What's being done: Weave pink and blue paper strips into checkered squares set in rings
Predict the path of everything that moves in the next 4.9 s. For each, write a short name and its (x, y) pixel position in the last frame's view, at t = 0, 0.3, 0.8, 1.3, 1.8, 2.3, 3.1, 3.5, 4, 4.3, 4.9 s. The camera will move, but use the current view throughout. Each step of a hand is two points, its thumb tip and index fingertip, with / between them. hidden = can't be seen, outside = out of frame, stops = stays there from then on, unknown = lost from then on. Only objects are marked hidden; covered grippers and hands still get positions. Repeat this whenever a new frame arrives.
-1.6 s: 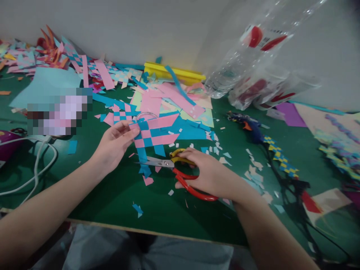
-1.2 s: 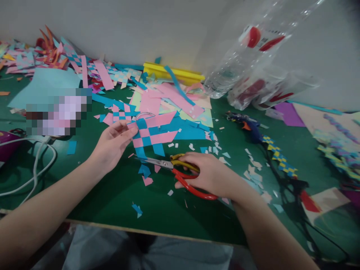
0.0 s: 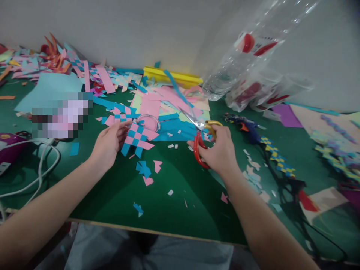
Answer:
red and yellow handled scissors: (200, 128) (198, 129) (199, 127) (197, 128) (197, 128) (196, 128) (192, 130) stops
pink and blue woven paper square: (137, 136) (137, 137) (139, 140) (140, 142) (139, 142) (138, 143) (137, 148) (138, 154) stops
left hand: (120, 120)/(131, 123) (133, 129)/(132, 123) (135, 132)/(134, 127) (131, 129)/(136, 127) (133, 130)/(136, 128) (134, 130)/(134, 127) (141, 138)/(139, 130) (137, 141)/(142, 138) (142, 131)/(145, 131) (123, 95)/(125, 96) (130, 91)/(129, 95)
right hand: (189, 140)/(205, 128) (190, 140)/(204, 128) (192, 139)/(207, 125) (190, 141)/(205, 127) (191, 140)/(206, 126) (193, 141)/(207, 127) (193, 140)/(202, 130) (198, 136)/(198, 131) (165, 134)/(159, 136) (150, 140)/(145, 142) (154, 136)/(148, 139)

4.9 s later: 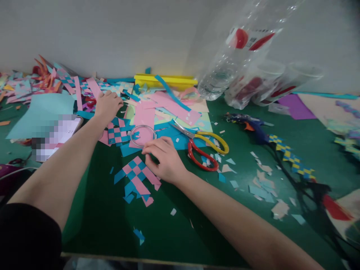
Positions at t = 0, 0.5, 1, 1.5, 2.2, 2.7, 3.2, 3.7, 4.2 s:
left hand: (122, 104)/(122, 107) (125, 105)/(122, 108) (125, 105)/(127, 107) (148, 146)/(151, 149) (133, 146)/(134, 150) (121, 111)/(120, 112) (118, 106)/(112, 110) (120, 107)/(116, 107) (119, 110)/(123, 108)
right hand: (148, 153)/(143, 156) (148, 154)/(142, 157) (148, 154)/(143, 155) (149, 151)/(146, 146) (148, 145)/(146, 143) (142, 153)/(140, 154) (141, 153)/(139, 155) (141, 153)/(140, 154) (146, 148)/(142, 148)

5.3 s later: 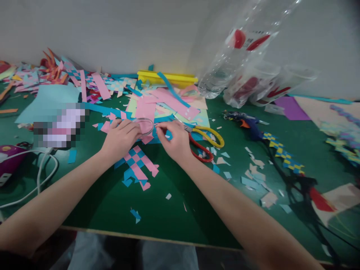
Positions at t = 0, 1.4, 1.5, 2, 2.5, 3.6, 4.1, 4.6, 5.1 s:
thin ring-shaped tape roll: (143, 127) (130, 124) (130, 124) (131, 125) (133, 127) (135, 133) (135, 129) (117, 109) (114, 109)
left hand: (141, 134)/(141, 134) (137, 133)/(139, 135) (136, 134)/(139, 135) (136, 134)/(139, 134) (139, 138)/(139, 138) (140, 140)/(140, 146) (135, 135)/(136, 142) (123, 121)/(125, 122) (115, 119)/(118, 120)
right hand: (159, 129)/(155, 131) (144, 146)/(138, 140) (143, 147)/(139, 143) (147, 142)/(143, 136) (150, 139)/(146, 136) (150, 140)/(149, 149) (147, 150)/(145, 155) (151, 140)/(143, 138) (147, 140)/(147, 136)

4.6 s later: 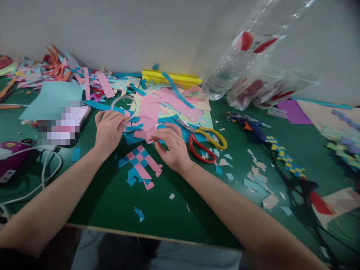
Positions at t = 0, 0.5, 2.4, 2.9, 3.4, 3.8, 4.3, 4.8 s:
left hand: (128, 120)/(129, 121) (120, 118)/(122, 119) unknown
right hand: (157, 140)/(149, 137) (153, 139)/(153, 135) (152, 138)/(151, 141) (152, 138)/(152, 141) (152, 139)/(151, 141) (146, 147)/(144, 149) (142, 150)/(143, 150) (143, 151)/(143, 151)

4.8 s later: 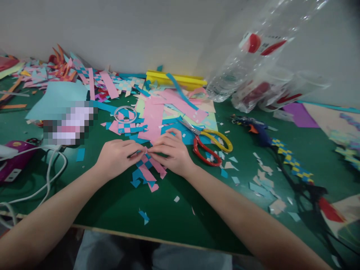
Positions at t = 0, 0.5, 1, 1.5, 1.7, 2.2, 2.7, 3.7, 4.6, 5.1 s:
left hand: (143, 151)/(143, 152) (142, 155)/(139, 153) (143, 156)/(140, 154) (143, 157)/(139, 155) (143, 158)/(137, 156) (143, 157)/(137, 155) (144, 158)/(136, 149) (146, 152)/(143, 150) (148, 153)/(149, 149) (149, 153)/(150, 150)

